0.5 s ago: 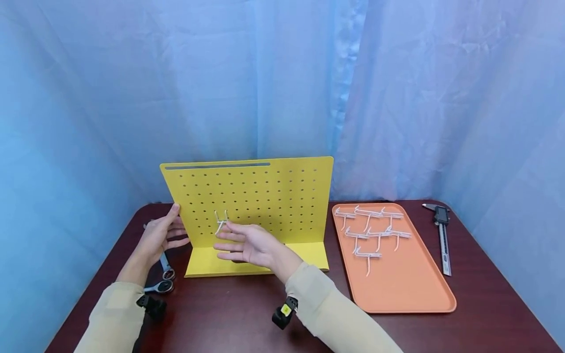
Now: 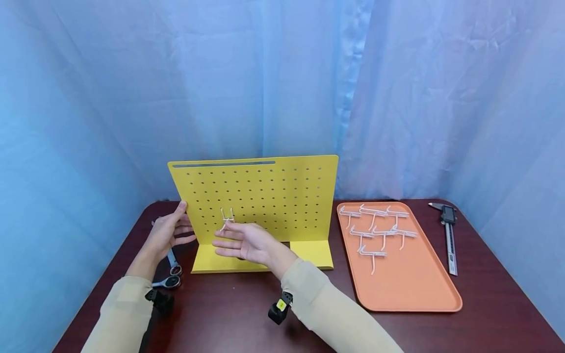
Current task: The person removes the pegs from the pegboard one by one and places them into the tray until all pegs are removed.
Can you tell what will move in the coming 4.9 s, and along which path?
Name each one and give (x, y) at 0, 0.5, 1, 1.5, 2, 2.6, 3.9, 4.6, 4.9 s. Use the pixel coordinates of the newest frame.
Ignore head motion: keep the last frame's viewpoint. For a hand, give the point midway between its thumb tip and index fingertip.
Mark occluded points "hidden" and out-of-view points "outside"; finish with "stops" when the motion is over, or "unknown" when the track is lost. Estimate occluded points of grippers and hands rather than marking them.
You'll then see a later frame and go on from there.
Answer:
white metal peg hook: (228, 221) (228, 219) (228, 219) (228, 219) (228, 217) (262, 207) (401, 235) (402, 250) (401, 251)
right hand: (229, 225) (228, 224) (229, 225) (228, 225) (230, 226) (269, 220) (403, 244) (407, 262) (406, 260)

